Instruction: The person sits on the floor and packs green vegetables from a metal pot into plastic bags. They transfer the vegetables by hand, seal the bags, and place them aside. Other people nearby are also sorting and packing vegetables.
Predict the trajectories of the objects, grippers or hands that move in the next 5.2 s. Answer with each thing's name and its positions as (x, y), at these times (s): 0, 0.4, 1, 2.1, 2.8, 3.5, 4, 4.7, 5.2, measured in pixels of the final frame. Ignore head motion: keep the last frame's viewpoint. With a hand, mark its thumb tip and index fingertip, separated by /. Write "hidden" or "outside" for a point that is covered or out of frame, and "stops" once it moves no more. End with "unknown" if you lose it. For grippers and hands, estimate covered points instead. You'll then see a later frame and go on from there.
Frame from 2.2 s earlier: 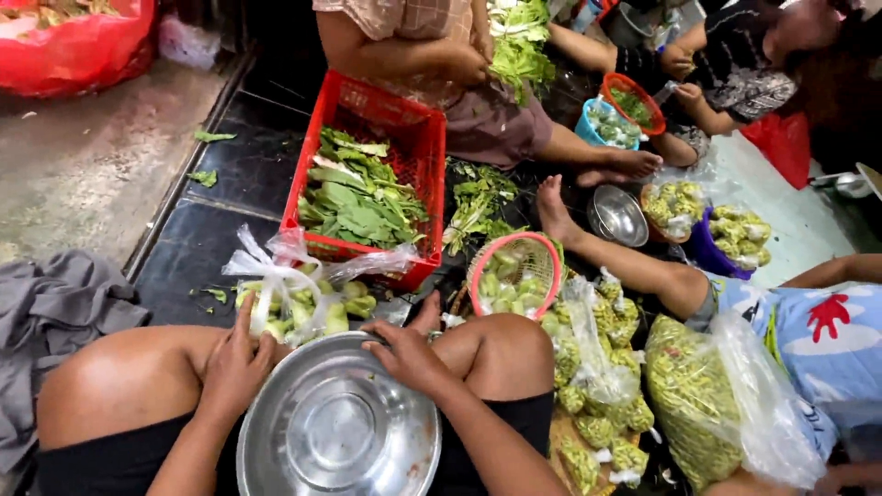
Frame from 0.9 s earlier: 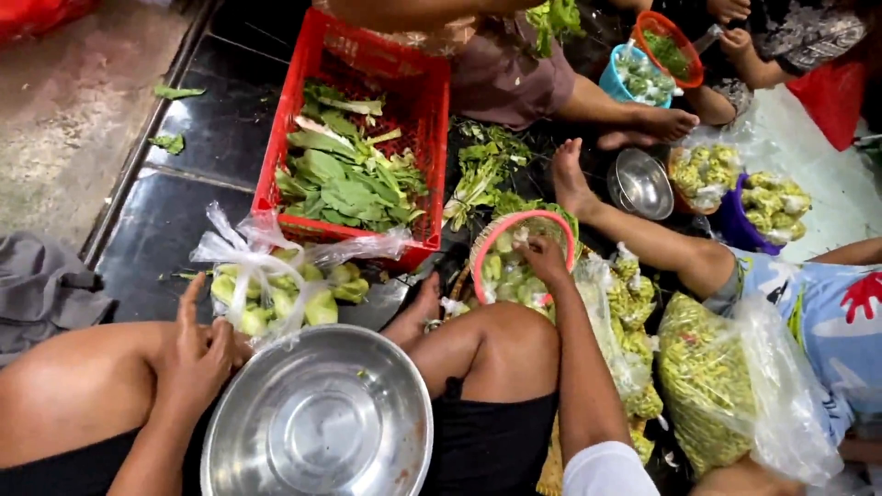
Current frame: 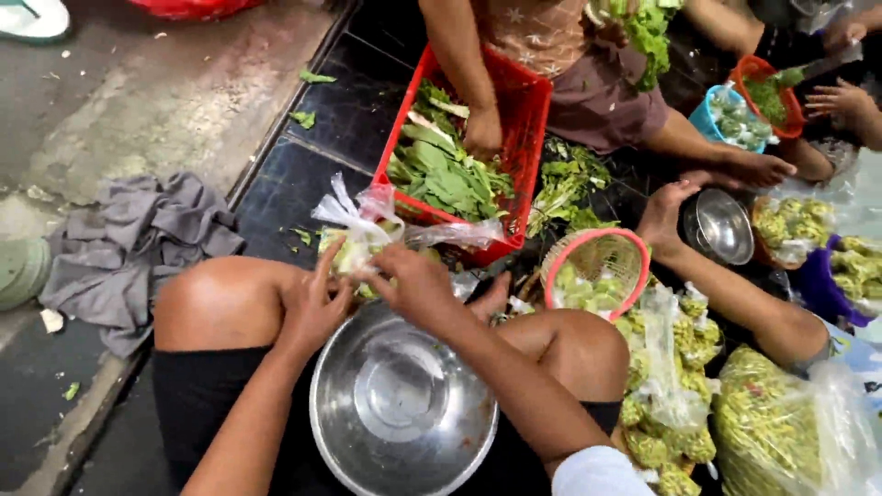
small knotted bag of green vegetable slices: (353, 256) (340, 251) (337, 246) (337, 246) hidden hidden hidden hidden hidden
small knotted bag of green vegetable slices: hidden hidden (576, 284) (481, 260) (345, 255) (315, 259) (301, 259) (281, 258) (281, 258)
small knotted bag of pale green vegetable wedges: hidden hidden hidden hidden hidden hidden hidden (568, 282) (599, 295)
left hand: (345, 280)/(336, 241) (342, 278)/(342, 277) (347, 287)/(360, 274) (338, 284)/(347, 254) (348, 289)/(350, 280) (345, 289)/(342, 263) (342, 287)/(296, 220) (339, 284)/(311, 229) (344, 287)/(326, 232)
right hand: (363, 273)/(372, 265) (372, 253)/(382, 287) (572, 261)/(571, 268) (512, 273)/(516, 259) (355, 285)/(350, 274) (423, 248)/(417, 236) (457, 249)/(447, 233) (567, 300)/(579, 277) (622, 292)/(633, 290)

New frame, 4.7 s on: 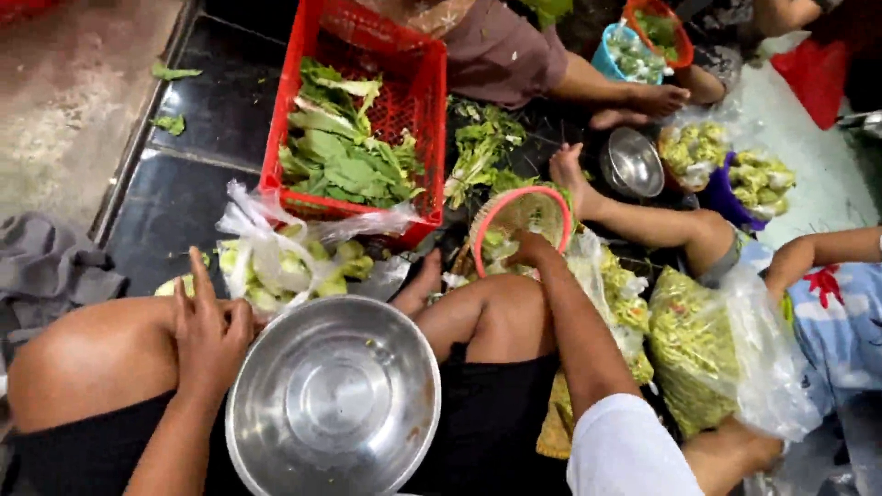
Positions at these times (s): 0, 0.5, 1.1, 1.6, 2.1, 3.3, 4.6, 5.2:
small knotted bag of pale green vegetable wedges: (499, 248) (525, 257) (398, 296) (328, 317) (260, 345) (308, 410) (411, 262) (495, 261)
left hand: (239, 307)/(191, 253) (248, 308)/(213, 252) (239, 315)/(201, 263) (244, 317)/(202, 257) (237, 325)/(203, 261) (316, 382)/(334, 360) (284, 369)/(305, 309) (281, 362)/(305, 312)
right hand: (500, 267)/(509, 241) (546, 250)/(557, 246) (403, 269)/(361, 255) (341, 295)/(332, 257) (275, 362)/(270, 311) (326, 376)/(314, 361) (486, 220)/(490, 226) (500, 235)/(502, 218)

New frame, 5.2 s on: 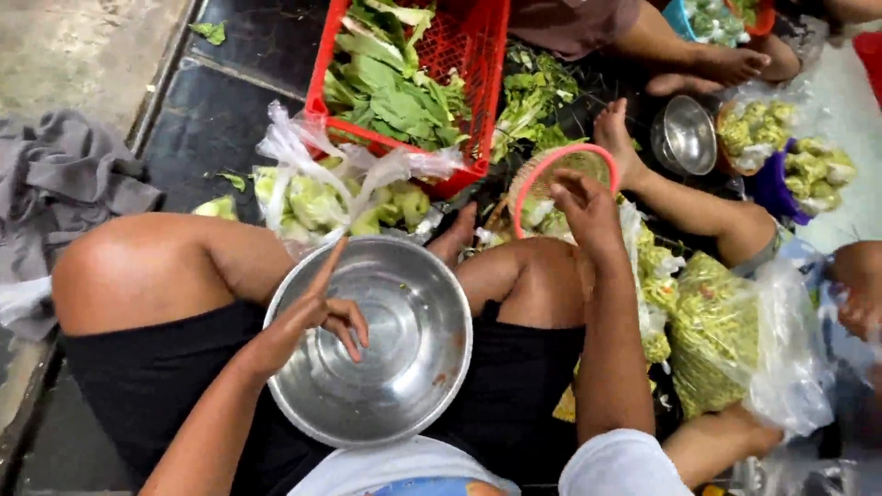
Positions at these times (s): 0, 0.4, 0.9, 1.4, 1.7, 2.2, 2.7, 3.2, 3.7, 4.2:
small clear plastic bag of green slices: hidden hidden (562, 225) (567, 229) (389, 345) (376, 348) (371, 352) (394, 353) (507, 318) (499, 308)
left hand: (324, 292)/(348, 245) (337, 283)/(347, 231) (345, 272)/(355, 225) (349, 284)/(357, 230) (376, 339)/(383, 267) (381, 368)/(383, 391) (367, 381)/(361, 409) (344, 377)/(350, 403) (332, 354)/(337, 398) (348, 367)/(372, 393)
right hand: (552, 188)/(555, 169) (571, 211)/(570, 196) (553, 207)/(551, 198) (631, 224)/(623, 214) (406, 306)/(407, 305) (443, 294)/(437, 290) (391, 343)/(363, 354) (414, 338)/(398, 313) (541, 301)/(530, 276) (539, 282)/(520, 279)

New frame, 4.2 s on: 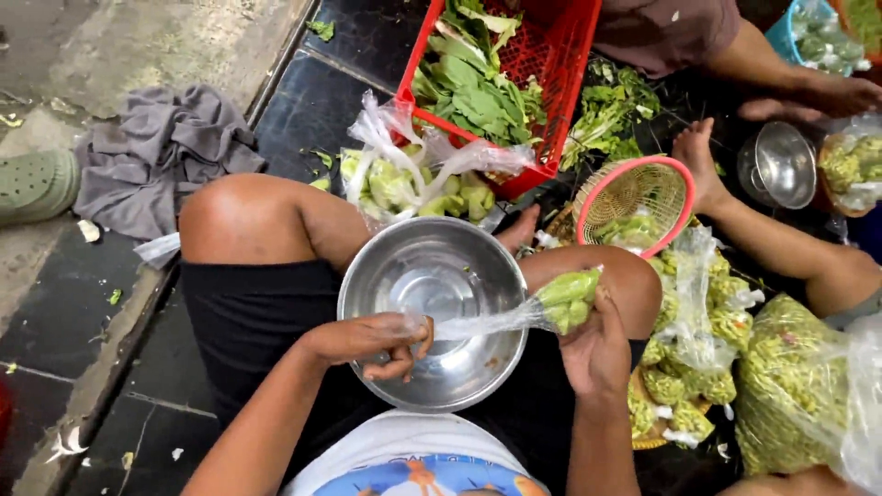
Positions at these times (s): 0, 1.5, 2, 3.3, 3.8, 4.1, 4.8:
small clear plastic bag of green slices: (562, 302) (501, 315) (510, 322) (524, 352) (528, 352) (654, 293) (665, 471)
left hand: (411, 333)/(430, 361) (377, 374)/(438, 375) (383, 378)/(433, 383) (420, 380)/(441, 308) (418, 386)/(438, 309) (419, 388)/(439, 309) (425, 379)/(450, 317)
right hand: (605, 285)/(585, 279) (530, 311)/(526, 314) (548, 323)/(550, 323) (574, 344)/(579, 342) (642, 357)/(648, 355) (840, 361)/(856, 358) outside/(696, 495)

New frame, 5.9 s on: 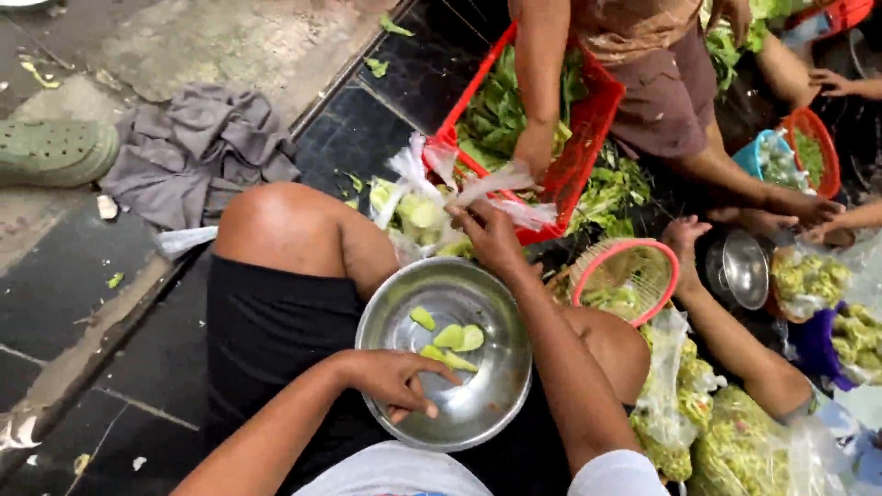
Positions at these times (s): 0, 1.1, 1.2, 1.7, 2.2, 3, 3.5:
small clear plastic bag of green slices: (452, 234) (488, 397) (489, 396) (513, 398) (565, 395) (568, 405) (571, 395)
left hand: (435, 415)/(464, 391) (491, 399)/(508, 414) (496, 404)/(512, 422) (485, 427)/(500, 441) (466, 406)/(498, 424) (425, 387)/(443, 390) (431, 373)/(446, 363)
right hand: (453, 210)/(449, 211) (514, 368)/(468, 351) (500, 379)/(458, 369) (540, 382)/(522, 363) (606, 391)/(604, 387) (629, 406)/(640, 406) (633, 406)/(649, 408)

